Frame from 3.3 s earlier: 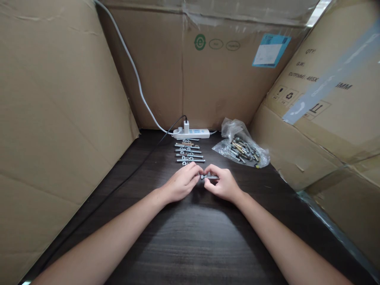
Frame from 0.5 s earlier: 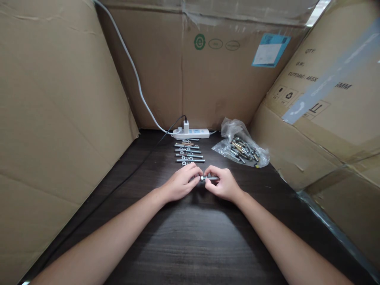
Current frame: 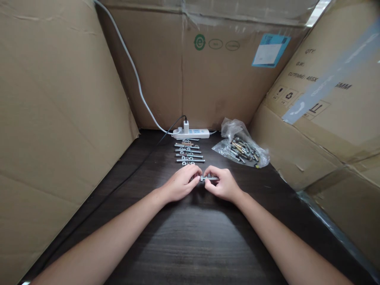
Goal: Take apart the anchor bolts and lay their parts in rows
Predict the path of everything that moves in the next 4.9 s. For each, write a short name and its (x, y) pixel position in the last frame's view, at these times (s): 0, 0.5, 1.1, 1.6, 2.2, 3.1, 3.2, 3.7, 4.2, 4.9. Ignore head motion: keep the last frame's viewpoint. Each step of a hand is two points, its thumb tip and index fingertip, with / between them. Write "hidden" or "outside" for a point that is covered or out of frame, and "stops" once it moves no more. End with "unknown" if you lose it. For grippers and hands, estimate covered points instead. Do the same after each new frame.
steel anchor bolt rod: (210, 178) (209, 178) (208, 177) (207, 179) (208, 178) (208, 178) (208, 179) (207, 178) (204, 177) (207, 169)
steel hex nut: hidden hidden (197, 176) (192, 180) (192, 180) (192, 180) (191, 180) hidden hidden (190, 179)
steel expansion sleeve: hidden hidden hidden hidden hidden hidden hidden hidden (198, 178) (186, 169)
left hand: (200, 177)/(202, 179) (198, 177)/(200, 182) (198, 177)/(196, 178) (194, 182)/(193, 180) (193, 182)/(194, 179) (197, 180)/(197, 180) (196, 180)/(196, 180) (192, 181)/(198, 177) (201, 181)/(202, 179) (181, 170)/(180, 170)
right hand: (206, 182)/(206, 180) (206, 181)/(206, 179) (206, 180)/(205, 178) (202, 182)/(201, 179) (204, 181)/(202, 178) (204, 180)/(203, 179) (203, 181)/(203, 180) (207, 181)/(201, 176) (207, 178)/(201, 173) (213, 170)/(211, 171)

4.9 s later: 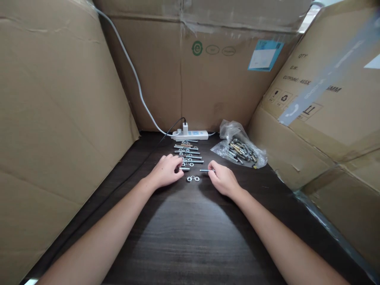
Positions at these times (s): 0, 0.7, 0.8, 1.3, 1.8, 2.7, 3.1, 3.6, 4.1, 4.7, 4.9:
steel anchor bolt rod: (205, 170) (199, 171) (197, 169) (195, 166) stops
steel hex nut: (189, 180) (189, 180) (189, 180) (189, 180) (189, 180) (188, 177) (188, 175) (186, 171) hidden hidden hidden
flat steel washer: (197, 179) (197, 179) (197, 179) (197, 179) (197, 179) (196, 179) (196, 178) (195, 174) (194, 172) stops
left hand: (181, 171)/(179, 171) (180, 168)/(180, 169) (180, 168)/(180, 168) (180, 168)/(181, 168) (181, 168)/(182, 168) (188, 178)/(191, 182) (186, 173)/(187, 178) (183, 169)/(185, 173) stops
right hand: (211, 171)/(210, 172) (205, 172)/(202, 171) (204, 171)/(201, 171) (205, 173)/(201, 171) (205, 174)/(200, 170) (204, 180)/(199, 184) (203, 181)/(197, 180) (200, 183)/(191, 178) (202, 179)/(195, 177) (221, 162)/(217, 160) (241, 157)/(240, 157)

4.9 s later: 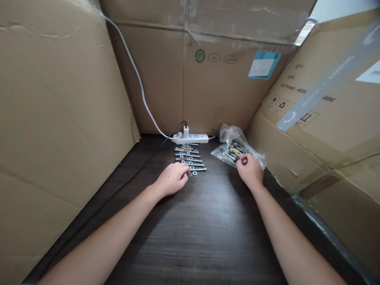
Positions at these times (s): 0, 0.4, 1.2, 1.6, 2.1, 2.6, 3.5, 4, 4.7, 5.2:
assembled anchor bolt with nut: hidden hidden hidden (245, 161) (201, 176) (199, 179) (199, 180) (199, 180) (201, 180) (203, 181)
left hand: (185, 175)/(188, 178) (186, 175)/(189, 179) (186, 175)/(188, 179) (186, 174)/(188, 178) (196, 181)/(198, 178) (199, 183)/(198, 179) (199, 183)/(198, 182) (195, 177)/(197, 179) (197, 180)/(194, 185) (195, 179)/(198, 182)
right hand: (241, 161)/(240, 161) (234, 163)/(234, 161) (237, 161)/(238, 162) (241, 158)/(242, 158) (207, 177)/(209, 177) (204, 178)/(204, 185) (202, 181)/(204, 187) (201, 182)/(203, 187) (200, 182)/(205, 187) (200, 185)/(198, 182)

